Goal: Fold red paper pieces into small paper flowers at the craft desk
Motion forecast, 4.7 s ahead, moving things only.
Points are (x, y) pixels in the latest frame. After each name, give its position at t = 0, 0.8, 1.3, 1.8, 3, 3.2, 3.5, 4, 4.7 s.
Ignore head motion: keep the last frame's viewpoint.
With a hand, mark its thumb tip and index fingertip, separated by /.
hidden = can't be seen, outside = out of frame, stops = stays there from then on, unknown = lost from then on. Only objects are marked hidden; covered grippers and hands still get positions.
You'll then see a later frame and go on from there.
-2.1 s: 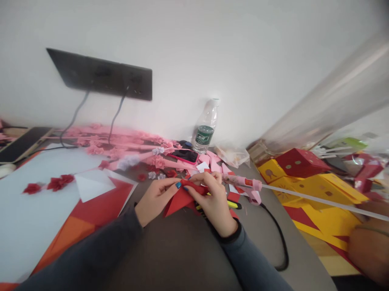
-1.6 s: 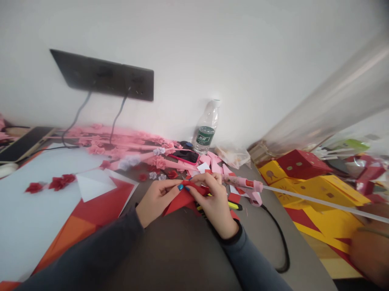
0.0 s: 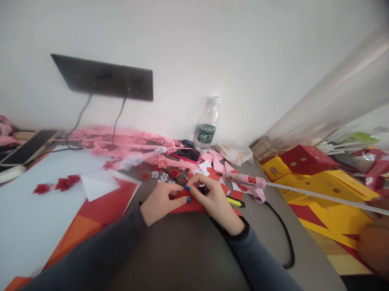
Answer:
square sheet of red paper: (188, 203) (192, 192) (188, 203) (190, 206) (187, 204) (187, 198) (186, 196) (186, 196) (183, 199)
left hand: (188, 197)/(184, 205) (188, 196)/(187, 196) (186, 190)/(184, 200) (186, 190)/(180, 200) (183, 191)/(182, 199) (182, 189)/(185, 193) (182, 189)/(185, 192) (183, 191)/(185, 192) (182, 186)/(184, 186)
right hand: (188, 184)/(189, 190) (198, 177)/(196, 181) (188, 185)/(188, 190) (191, 179)/(191, 191) (188, 191)/(192, 197) (189, 189)/(193, 197) (189, 190)/(189, 198) (190, 192)/(189, 198) (188, 188)/(191, 196)

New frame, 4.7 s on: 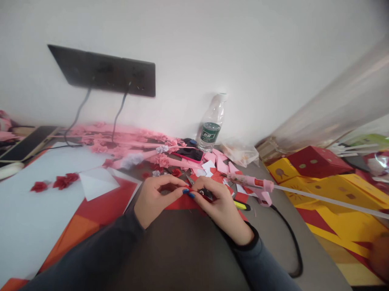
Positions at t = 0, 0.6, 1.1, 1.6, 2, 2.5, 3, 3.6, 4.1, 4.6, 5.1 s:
square sheet of red paper: (185, 201) (183, 204) (181, 183) (185, 182) (183, 181) (184, 184) (181, 185) (180, 183) (175, 178) (187, 174) (179, 178)
left hand: (184, 188)/(187, 187) (182, 185)/(182, 192) (169, 171)/(170, 177) (170, 173)/(173, 177) (167, 171)/(170, 175) (171, 176)/(173, 180) (171, 170)/(172, 175) (167, 170)/(172, 169) (159, 165)/(163, 166) (159, 159)/(165, 165) (185, 186)/(181, 194)
right hand: (191, 190)/(194, 199) (187, 193)/(191, 200) (183, 193)/(184, 192) (181, 191)/(188, 207) (191, 185)/(193, 198) (188, 187)/(191, 204) (178, 194)/(184, 210) (188, 185)/(197, 206) (200, 182)/(202, 196) (202, 179)/(207, 202) (195, 185)/(200, 208)

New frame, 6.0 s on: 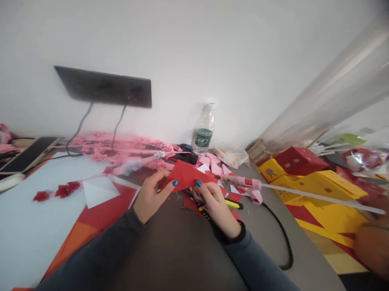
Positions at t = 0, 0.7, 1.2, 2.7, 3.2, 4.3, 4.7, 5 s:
square sheet of red paper: (186, 176) (187, 190) (189, 195) (183, 211) (198, 187) (186, 179) (189, 180) (189, 185)
left hand: (175, 180)/(174, 183) (164, 181)/(177, 183) (179, 184)/(179, 186) (185, 192)/(177, 201) (173, 178)/(170, 188) (179, 179)/(182, 172) (181, 184)/(181, 177) (173, 179)/(177, 175)
right hand: (198, 180)/(201, 198) (201, 178)/(198, 175) (195, 179)/(191, 180) (198, 180)/(198, 189) (224, 170)/(219, 178) (191, 192)/(191, 195) (196, 179)/(195, 181) (198, 177)/(196, 177)

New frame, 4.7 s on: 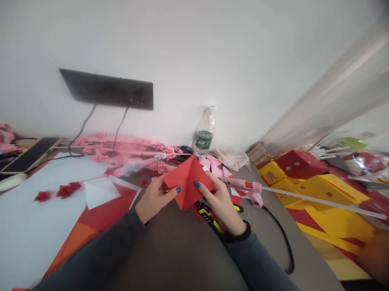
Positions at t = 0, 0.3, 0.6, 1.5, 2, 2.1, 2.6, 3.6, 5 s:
square sheet of red paper: (189, 182) (189, 187) (189, 192) (187, 192) (189, 188) (190, 188) (188, 192) (195, 181) (184, 204)
left hand: (181, 186)/(181, 179) (173, 180)/(177, 177) (172, 178)/(175, 181) (180, 189)/(184, 193) (176, 187)/(181, 190) (176, 187)/(181, 191) (176, 189)/(180, 193) (178, 190)/(184, 179) (181, 189)/(185, 184)
right hand: (196, 181)/(196, 183) (198, 179)/(196, 179) (206, 182)/(197, 186) (190, 188)/(186, 189) (203, 180)/(199, 183) (204, 179)/(201, 183) (199, 183)/(196, 184) (200, 185)/(192, 168) (200, 185)/(197, 199)

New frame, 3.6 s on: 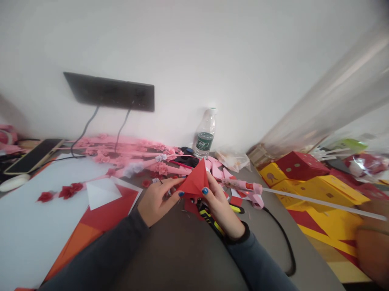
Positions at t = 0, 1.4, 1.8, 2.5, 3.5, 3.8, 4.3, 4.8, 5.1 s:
square sheet of red paper: (196, 182) (185, 205) (186, 202) (183, 209) (188, 205) (188, 206) (191, 204) (192, 200) (193, 200)
left hand: (179, 191)/(185, 180) (182, 189)/(186, 185) (184, 191)/(183, 196) (180, 190)/(176, 200) (192, 199)/(194, 201) (193, 199)/(197, 201) (195, 206)/(195, 205) (196, 216)/(196, 206) (197, 217)/(199, 198)
right hand: (201, 185)/(193, 169) (201, 186)/(198, 200) (193, 186)/(190, 191) (190, 190)/(190, 200) (196, 183)/(200, 196) (196, 184)/(200, 196) (197, 182)/(201, 195) (202, 180)/(205, 193) (202, 182)/(200, 192)

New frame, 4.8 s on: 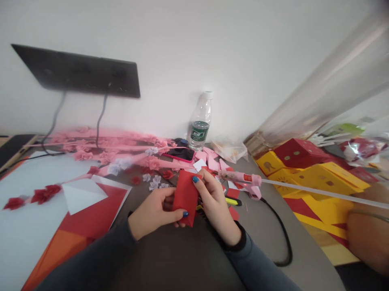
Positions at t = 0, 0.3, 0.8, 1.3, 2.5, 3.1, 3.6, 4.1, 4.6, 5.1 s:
square sheet of red paper: (185, 197) (187, 197) (186, 203) (185, 209) (196, 197) (193, 200) (182, 215) (199, 194) (184, 214) (185, 211)
left hand: (190, 215)/(190, 203) (191, 216)/(194, 194) (187, 204)/(191, 202) (177, 186)/(173, 202) (190, 225)/(172, 232) (190, 245)/(176, 249) (175, 188)/(167, 207) (188, 244)/(175, 247) (172, 186)/(163, 205) (180, 194)/(167, 209)
right hand: (195, 175)/(199, 189) (196, 178)/(194, 188) (192, 182)/(191, 191) (187, 184)/(186, 193) (202, 173)/(201, 184) (199, 176)/(199, 186) (184, 189)/(183, 199) (204, 171)/(203, 182) (184, 189)/(186, 199) (189, 186)/(189, 197)

